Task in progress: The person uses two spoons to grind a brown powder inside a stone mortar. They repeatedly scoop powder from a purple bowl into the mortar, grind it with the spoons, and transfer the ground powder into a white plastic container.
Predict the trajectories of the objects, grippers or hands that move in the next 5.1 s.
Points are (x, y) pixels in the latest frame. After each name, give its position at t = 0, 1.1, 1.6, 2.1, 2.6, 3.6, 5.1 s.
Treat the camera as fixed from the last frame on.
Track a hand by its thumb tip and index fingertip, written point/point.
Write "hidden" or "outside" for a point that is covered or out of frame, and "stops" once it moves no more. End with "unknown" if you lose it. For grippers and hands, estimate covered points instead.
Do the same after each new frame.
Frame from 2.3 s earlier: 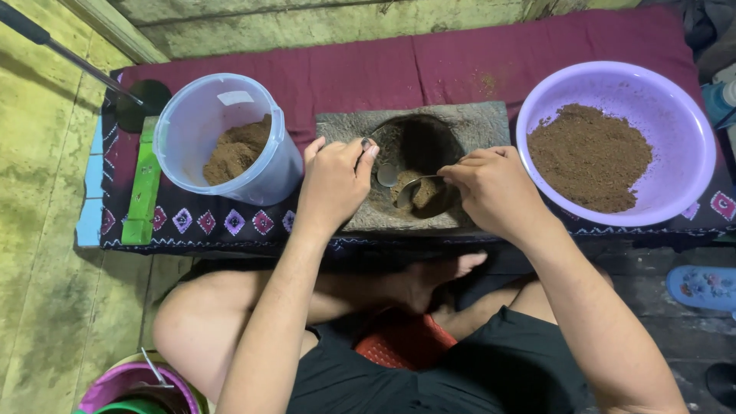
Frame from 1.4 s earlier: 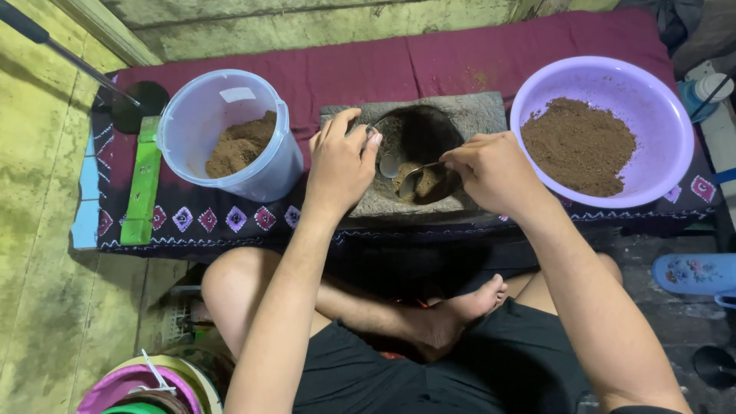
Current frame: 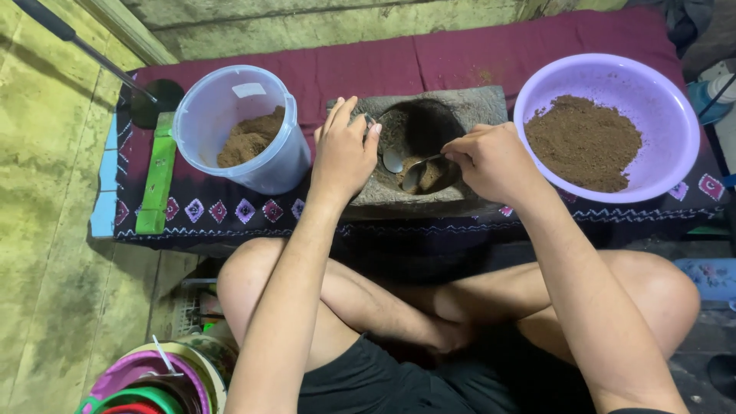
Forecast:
metal tablespoon: (423, 164) (425, 162) (423, 160) (422, 160) (425, 159) (417, 165) (438, 160)
left hand: (378, 126)/(370, 127) (379, 126)/(368, 126) (378, 126)/(369, 129) (378, 126)/(368, 127) (378, 127)/(368, 126) (369, 141)/(369, 143) (363, 141)/(370, 135)
right hand: (453, 153)/(451, 160) (451, 155)/(445, 156) (447, 151)/(442, 154) (448, 152)/(443, 154) (454, 153)/(443, 153) (448, 172)/(440, 166) (483, 158)/(455, 156)

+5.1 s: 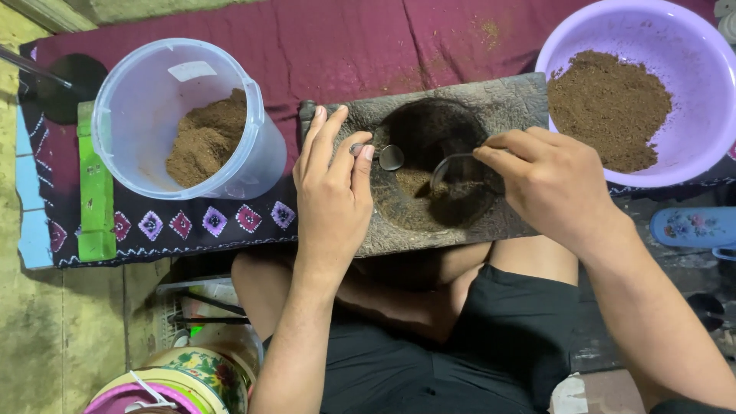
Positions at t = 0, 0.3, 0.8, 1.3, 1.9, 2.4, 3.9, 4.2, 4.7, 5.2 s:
metal tablespoon: (457, 159) (448, 156) (445, 179) (441, 195) (485, 173) (671, 91) (437, 163) (434, 147) (456, 142) (456, 153)
small round metal spoon: (383, 155) (383, 157) (383, 158) (384, 157) (393, 160) (398, 160) (385, 150) stops
right hand: (516, 156)/(479, 154) (504, 155)/(483, 154) (491, 187)/(478, 172) (497, 186)/(482, 177) (541, 163)/(538, 171) (719, 99)/(709, 110) (490, 162)/(474, 162) (476, 137)/(474, 143) (511, 121)/(504, 138) (500, 140)/(491, 147)

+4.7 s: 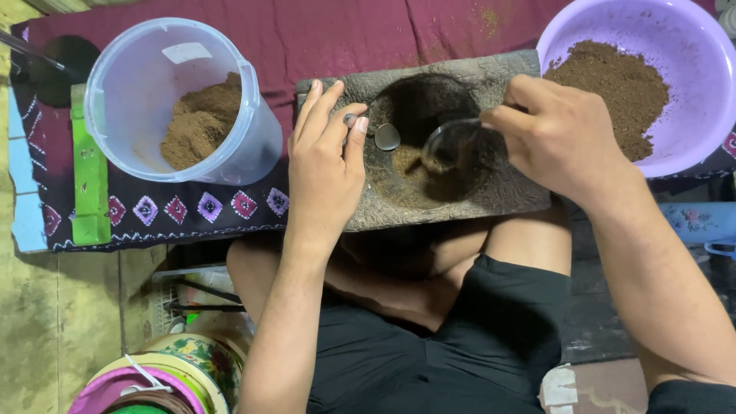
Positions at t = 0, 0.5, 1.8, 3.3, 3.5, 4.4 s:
metal tablespoon: (452, 128) (452, 138) (438, 140) (441, 142) (446, 158) (447, 160)
small round metal spoon: (379, 133) (379, 135) (404, 148) (409, 159) (405, 160) (386, 148)
left hand: (358, 122)/(365, 110) (361, 125)/(367, 113) (396, 159)/(405, 145) (397, 166)/(405, 155) (395, 166)/(407, 152) (377, 137)/(379, 131)
right hand: (508, 106)/(500, 123) (496, 125)/(487, 132) (463, 154)/(452, 150) (467, 156)/(455, 153) (469, 158)/(463, 160) (474, 157)/(476, 152)

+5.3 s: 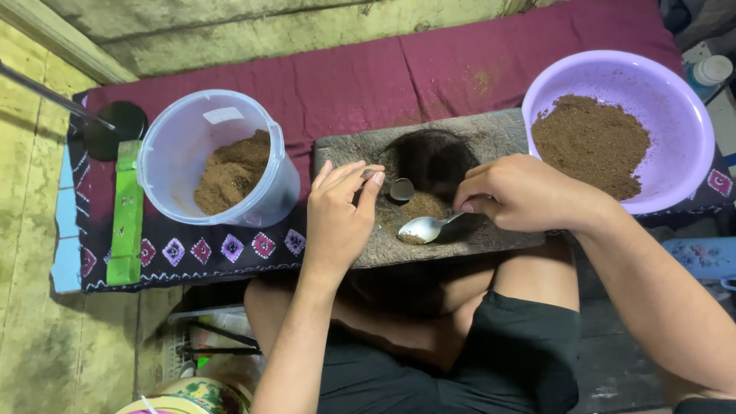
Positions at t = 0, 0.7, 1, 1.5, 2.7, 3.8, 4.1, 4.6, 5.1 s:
metal tablespoon: (440, 223) (628, 131) (682, 101) (453, 162) (426, 186) (433, 177) (439, 187) (437, 177) (435, 173)
small round metal spoon: (394, 186) (406, 184) (406, 181) (402, 181) (403, 200) (413, 192) (411, 202) (412, 195) (412, 190)
left hand: (382, 174)/(384, 172) (387, 174)/(392, 168) (388, 170)/(392, 165) (397, 173)/(398, 163) (399, 198)/(397, 204) (396, 205)/(414, 188) (400, 209)/(412, 198) stops
right hand: (465, 206)/(469, 210) (663, 141)/(653, 132) (718, 117)/(711, 107) (473, 160)/(471, 158) (446, 205)/(432, 198) (453, 181)/(445, 182) (455, 184)/(459, 191) (457, 182)/(454, 187) (454, 178)/(450, 182)

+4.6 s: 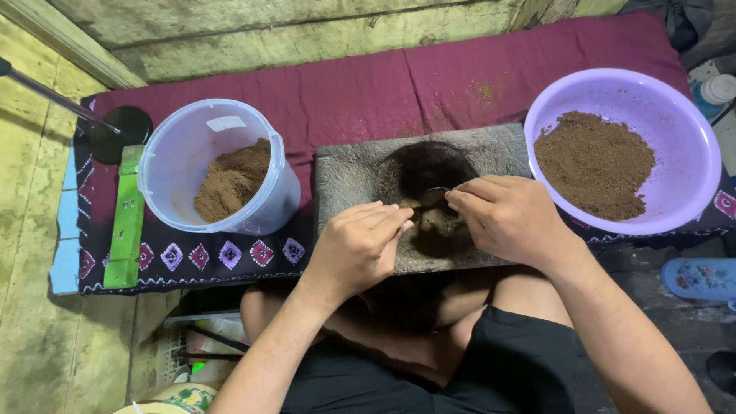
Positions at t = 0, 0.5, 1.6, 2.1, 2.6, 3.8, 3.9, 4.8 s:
metal tablespoon: (438, 192) (436, 188) (423, 201) (428, 221) (428, 201) (432, 187) stops
small round metal spoon: (412, 209) (412, 204) (393, 193) stops
left hand: (402, 224)/(413, 213) (401, 220)/(412, 211) (389, 202)/(389, 190) (385, 191)/(382, 186) (380, 180)/(379, 176) (378, 171)/(374, 165) stops
right hand: (458, 198)/(455, 202) (455, 194)/(451, 197) (449, 211)/(438, 208) (451, 219)/(443, 222) (455, 195)/(450, 194) (457, 178)/(450, 174) stops

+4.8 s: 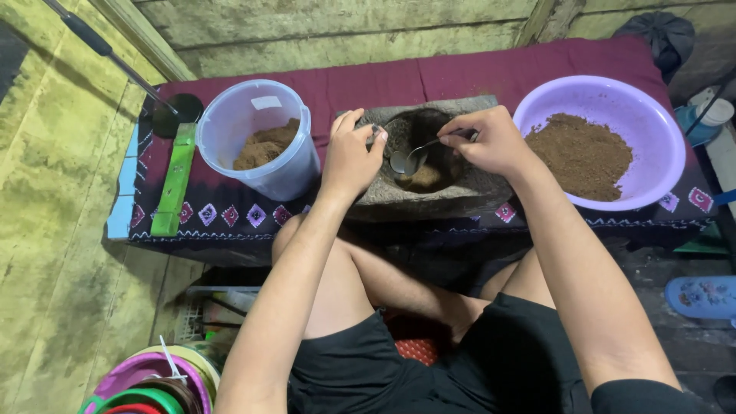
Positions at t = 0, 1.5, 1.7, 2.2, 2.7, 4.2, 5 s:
metal tablespoon: (423, 147) (426, 145) (419, 148) (412, 153) (419, 161) (416, 166) (413, 153)
small round metal spoon: (397, 158) (403, 142) (400, 141) (391, 144) (389, 141) (389, 149) (387, 150)
right hand: (446, 137)/(440, 132) (444, 141)/(439, 140) (438, 147)/(432, 144) (439, 152)/(426, 147) (442, 153)/(432, 151) (439, 162)/(430, 157) (432, 146)/(425, 143)

